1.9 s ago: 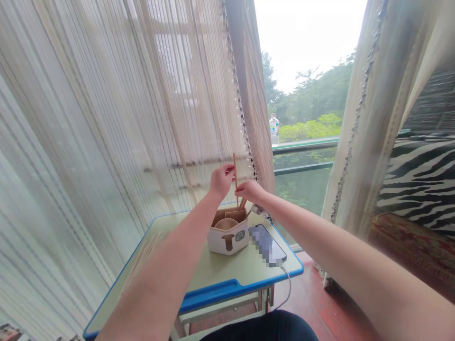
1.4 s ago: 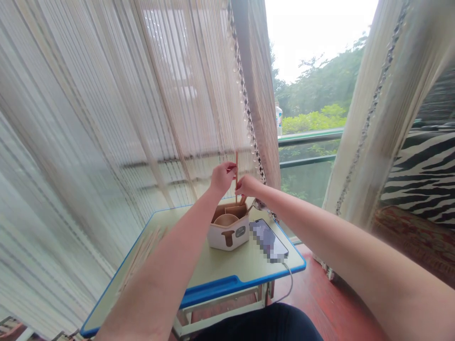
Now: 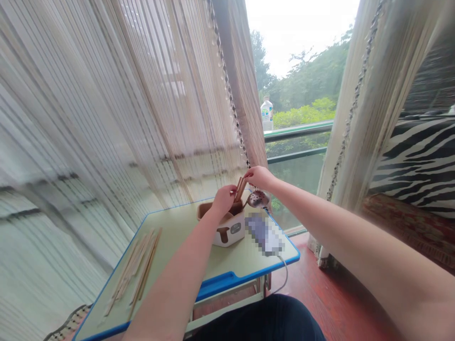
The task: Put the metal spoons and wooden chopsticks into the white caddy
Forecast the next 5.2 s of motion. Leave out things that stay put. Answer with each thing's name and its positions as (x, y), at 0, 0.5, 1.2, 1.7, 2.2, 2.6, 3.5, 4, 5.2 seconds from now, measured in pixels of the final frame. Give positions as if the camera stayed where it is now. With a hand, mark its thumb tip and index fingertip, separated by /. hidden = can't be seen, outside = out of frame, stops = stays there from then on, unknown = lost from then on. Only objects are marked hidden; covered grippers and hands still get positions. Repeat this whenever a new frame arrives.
brown wooden chopstick: (149, 265) (149, 265) (149, 265) (149, 265) (154, 263) (173, 247) (205, 263) (232, 230) (231, 169)
left hand: (235, 193)/(239, 191) (235, 193)/(239, 192) (207, 199)/(211, 192) (116, 282)/(120, 264) (126, 294)/(130, 278) (125, 290)/(127, 280) (188, 265)/(190, 254) (230, 219)/(227, 211) (231, 161)/(233, 158)
right hand: (246, 179)/(245, 179) (243, 179)/(242, 178) (232, 171)/(228, 168) (149, 269)/(148, 260) (148, 280)/(152, 274) (171, 262)/(172, 262) (219, 293)/(215, 289) (237, 243)/(234, 242) (232, 179)/(230, 183)

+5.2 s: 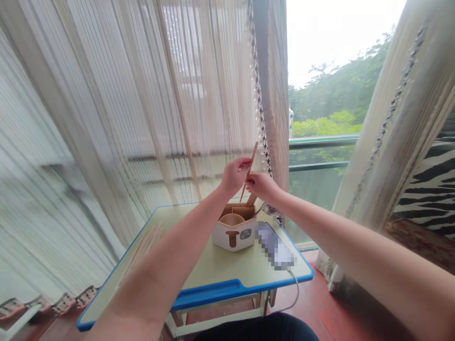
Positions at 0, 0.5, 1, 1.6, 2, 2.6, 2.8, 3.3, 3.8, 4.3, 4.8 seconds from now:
brown wooden chopstick: (249, 172) (249, 180) (245, 181) (244, 192) (249, 194) (252, 197) (253, 193) (253, 197) hidden hidden hidden
brown wooden chopstick: hidden hidden hidden (154, 260) (154, 260) (154, 260) (154, 260) (154, 260) (149, 267) (143, 274) (177, 258)
left hand: (251, 164)/(254, 161) (251, 174)/(253, 172) (247, 174)/(249, 172) (246, 188)/(248, 187) (247, 197)/(248, 194) (250, 197)/(251, 196) (251, 198)/(252, 197) (247, 204)/(248, 193) (151, 229)/(153, 223) (116, 264)/(121, 255) (125, 266)/(127, 260)
right hand: (249, 182)/(247, 186) (250, 191)/(249, 196) (246, 193)/(246, 196) (268, 172)/(263, 172) (261, 180)/(257, 179) (256, 184)/(255, 184) (255, 181)/(254, 181) (254, 180)/(255, 177) (190, 242)/(185, 238) (149, 285)/(144, 281) (180, 263)/(187, 260)

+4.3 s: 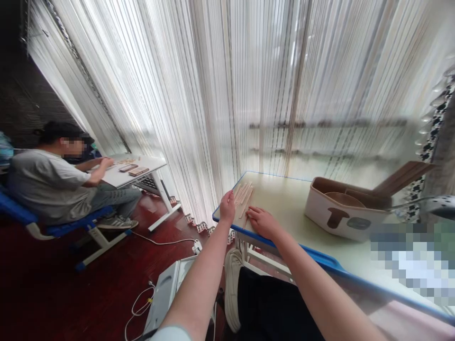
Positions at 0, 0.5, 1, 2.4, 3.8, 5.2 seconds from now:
brown wooden chopstick: (250, 208) (272, 211) (263, 195) (361, 175) (420, 157) hidden
left hand: (232, 195)/(232, 192) (236, 199)/(236, 197) (243, 201)/(243, 199) (363, 164)/(361, 161) (383, 182)/(385, 181) (343, 161)/(340, 158)
right hand: (251, 219)/(245, 214) (272, 217)/(275, 217) (274, 209)/(273, 208) (429, 167)/(435, 174) outside/(433, 119) (435, 186)/(443, 164)

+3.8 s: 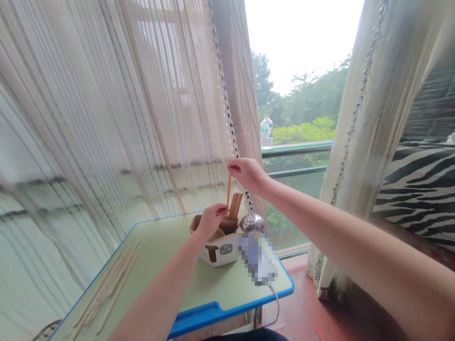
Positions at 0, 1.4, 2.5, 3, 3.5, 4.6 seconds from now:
pale wooden chopstick: hidden hidden (152, 267) (165, 263) (123, 274) (199, 239)
left hand: (227, 211)/(229, 210) (194, 207)/(197, 202) (92, 292)/(95, 293) (92, 292)/(96, 288) (81, 291)/(87, 281) (180, 241)/(186, 240)
right hand: (231, 169)/(226, 171) (222, 230)/(223, 211) (153, 278)/(157, 273) (168, 271)/(172, 272) (139, 281)/(140, 276) (215, 252)/(212, 248)

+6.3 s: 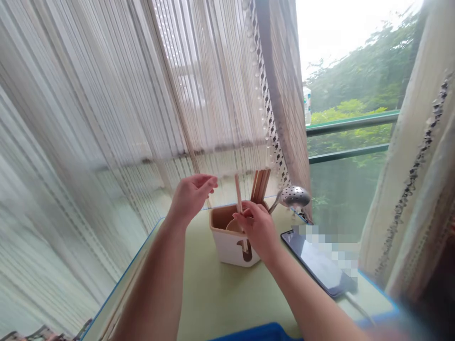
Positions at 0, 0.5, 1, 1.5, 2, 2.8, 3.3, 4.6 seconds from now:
pale wooden chopstick: (240, 208) (228, 210) (229, 212) (230, 213) (226, 219) (225, 220) stops
left hand: (214, 177)/(215, 180) (219, 192)/(221, 188) (226, 197)/(227, 194) (224, 194)/(224, 194) (223, 206)/(223, 202) (226, 211)/(224, 199) (176, 240)/(173, 238) (160, 284)/(164, 280)
right hand: (237, 213)/(237, 207) (233, 217)/(231, 216) (231, 220)/(231, 219) (235, 219)/(232, 216) (243, 216)/(236, 213) (243, 214)/(236, 212) (210, 273)/(192, 265) (203, 272)/(193, 263)

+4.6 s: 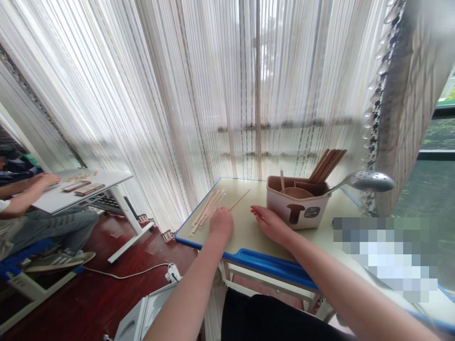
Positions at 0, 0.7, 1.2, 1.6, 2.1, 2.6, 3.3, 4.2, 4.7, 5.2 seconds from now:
pale wooden chopstick: (235, 204) (246, 211) (245, 205) (245, 203) (253, 202) (262, 183) (287, 178) stops
left hand: (226, 212)/(227, 212) (234, 215)/(234, 217) (218, 209)/(223, 209) (219, 212)/(225, 208) (222, 211)/(225, 209) (235, 180)/(239, 182) (286, 155)/(284, 161) (283, 166)/(284, 166) (284, 172)/(286, 168) (284, 175)/(283, 170)
right hand: (257, 215)/(250, 208) (268, 206)/(258, 198) (274, 203)/(265, 194) (272, 201)/(266, 190) (276, 200)/(281, 180) (293, 194)/(288, 187) (290, 189)/(290, 185) (287, 191)/(284, 185) stops

